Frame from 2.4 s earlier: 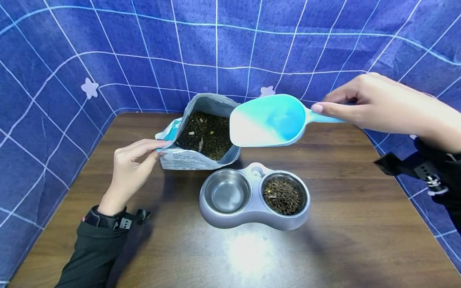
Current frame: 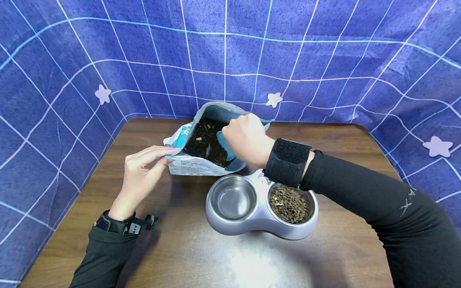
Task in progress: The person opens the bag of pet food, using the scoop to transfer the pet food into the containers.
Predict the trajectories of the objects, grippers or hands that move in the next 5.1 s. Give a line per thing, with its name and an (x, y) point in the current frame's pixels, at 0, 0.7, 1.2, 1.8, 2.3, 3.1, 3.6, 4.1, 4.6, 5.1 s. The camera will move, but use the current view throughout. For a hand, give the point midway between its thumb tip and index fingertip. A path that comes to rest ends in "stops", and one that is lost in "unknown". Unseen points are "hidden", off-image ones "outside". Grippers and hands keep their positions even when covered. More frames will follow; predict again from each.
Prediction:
light blue plastic scoop: (225, 143) (224, 145) (217, 146) (211, 146) (210, 145) (209, 145) (209, 144) (209, 143) (211, 142) (214, 140)
right hand: (233, 137) (225, 141) (221, 144) (217, 143) (218, 142) (220, 141) (221, 138) (224, 137) (226, 135) (233, 133)

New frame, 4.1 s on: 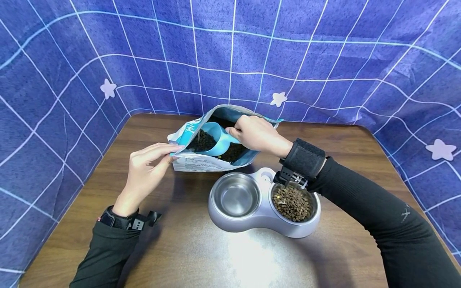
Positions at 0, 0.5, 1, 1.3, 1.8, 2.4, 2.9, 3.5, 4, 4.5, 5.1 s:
light blue plastic scoop: (216, 140) (218, 139) (221, 137) (226, 136) (232, 133) (236, 132) (238, 132) (241, 132) (250, 129) (266, 125) (283, 126)
right hand: (231, 134) (233, 132) (240, 130) (250, 130) (259, 130) (266, 130) (270, 130) (279, 130) (292, 126) (308, 123) (326, 126)

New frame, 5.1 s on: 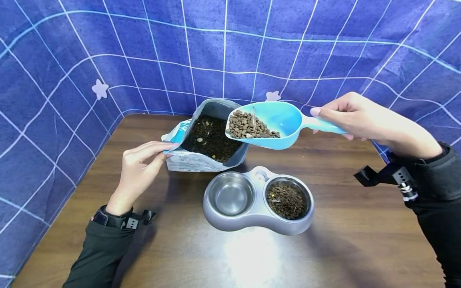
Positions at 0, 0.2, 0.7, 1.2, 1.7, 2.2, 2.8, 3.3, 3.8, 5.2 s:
light blue plastic scoop: (274, 125) (279, 127) (298, 128) (313, 137) (309, 156) (297, 165) (277, 175) (267, 180) (263, 183) (263, 181)
right hand: (316, 124) (320, 126) (338, 128) (355, 136) (343, 152) (328, 160) (306, 170) (292, 173) (285, 173) (273, 172)

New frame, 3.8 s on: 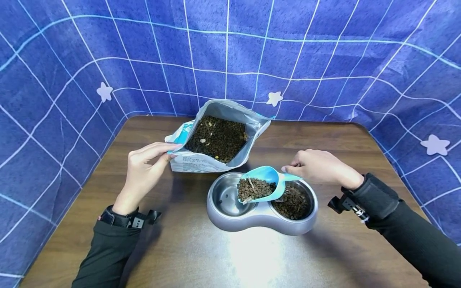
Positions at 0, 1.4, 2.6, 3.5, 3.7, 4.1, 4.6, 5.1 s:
light blue plastic scoop: (266, 183) (266, 181) (261, 178) (262, 173) (264, 170) (274, 162) (288, 155) (304, 144)
right hand: (288, 173) (276, 172) (275, 167) (277, 164) (279, 162) (297, 155) (312, 148) (334, 137)

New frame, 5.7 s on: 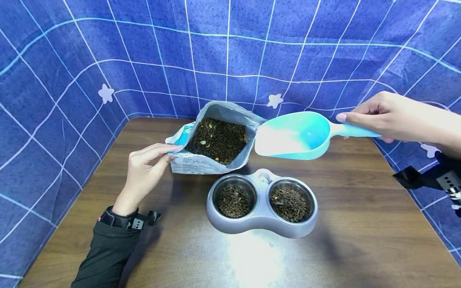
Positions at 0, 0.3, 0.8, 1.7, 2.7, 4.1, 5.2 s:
light blue plastic scoop: (304, 134) (286, 131) (266, 129) (237, 128) (228, 135) (224, 142) (221, 144)
right hand: (339, 126) (323, 123) (302, 120) (261, 116) (240, 119) (232, 135) (226, 136)

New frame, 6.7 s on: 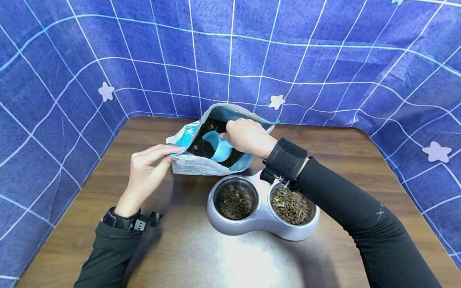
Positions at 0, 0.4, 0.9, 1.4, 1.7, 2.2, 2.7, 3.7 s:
right hand: (223, 139) (219, 142) (221, 142) (221, 139) (223, 139) (224, 139) (226, 139) (233, 137)

